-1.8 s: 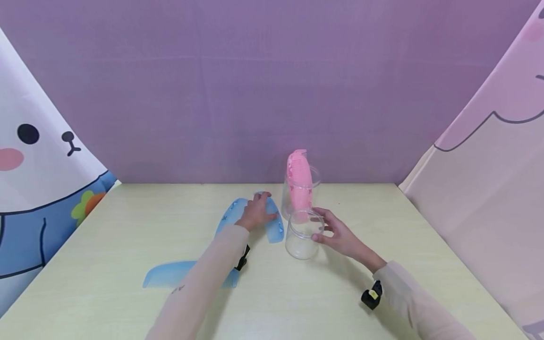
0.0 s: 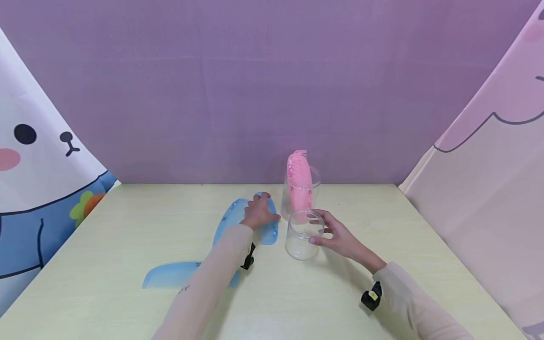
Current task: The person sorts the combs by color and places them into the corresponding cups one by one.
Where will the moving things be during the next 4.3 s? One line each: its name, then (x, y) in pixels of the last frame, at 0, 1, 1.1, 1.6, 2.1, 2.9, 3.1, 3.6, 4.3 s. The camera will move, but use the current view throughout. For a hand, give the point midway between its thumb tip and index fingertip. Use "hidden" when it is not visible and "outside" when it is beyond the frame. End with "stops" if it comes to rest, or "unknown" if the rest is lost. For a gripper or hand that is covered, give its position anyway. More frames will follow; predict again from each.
blue plastic comb: (269, 220) (270, 221) (270, 221) (269, 220) (270, 218) (268, 205) (267, 199) (267, 183) (277, 170)
left hand: (273, 206) (273, 207) (273, 206) (272, 204) (262, 197) (258, 185) (257, 179) (257, 165) (262, 154)

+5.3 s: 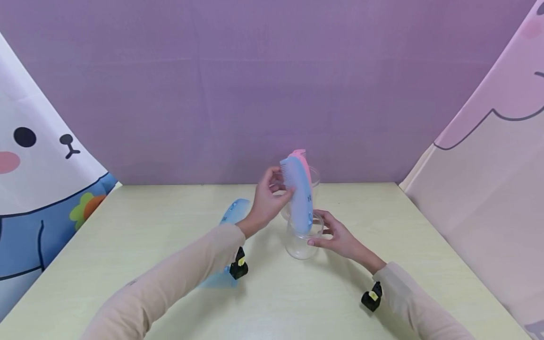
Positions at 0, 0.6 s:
blue plastic comb: (299, 195) (302, 209)
left hand: (288, 180) (292, 194)

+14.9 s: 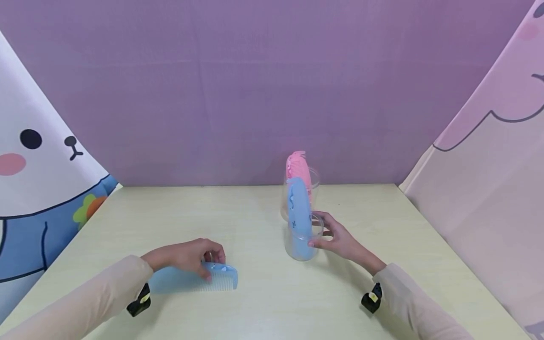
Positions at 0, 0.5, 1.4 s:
blue plastic comb: (190, 278) (191, 272) (220, 235)
left hand: (215, 273) (215, 264) (234, 218)

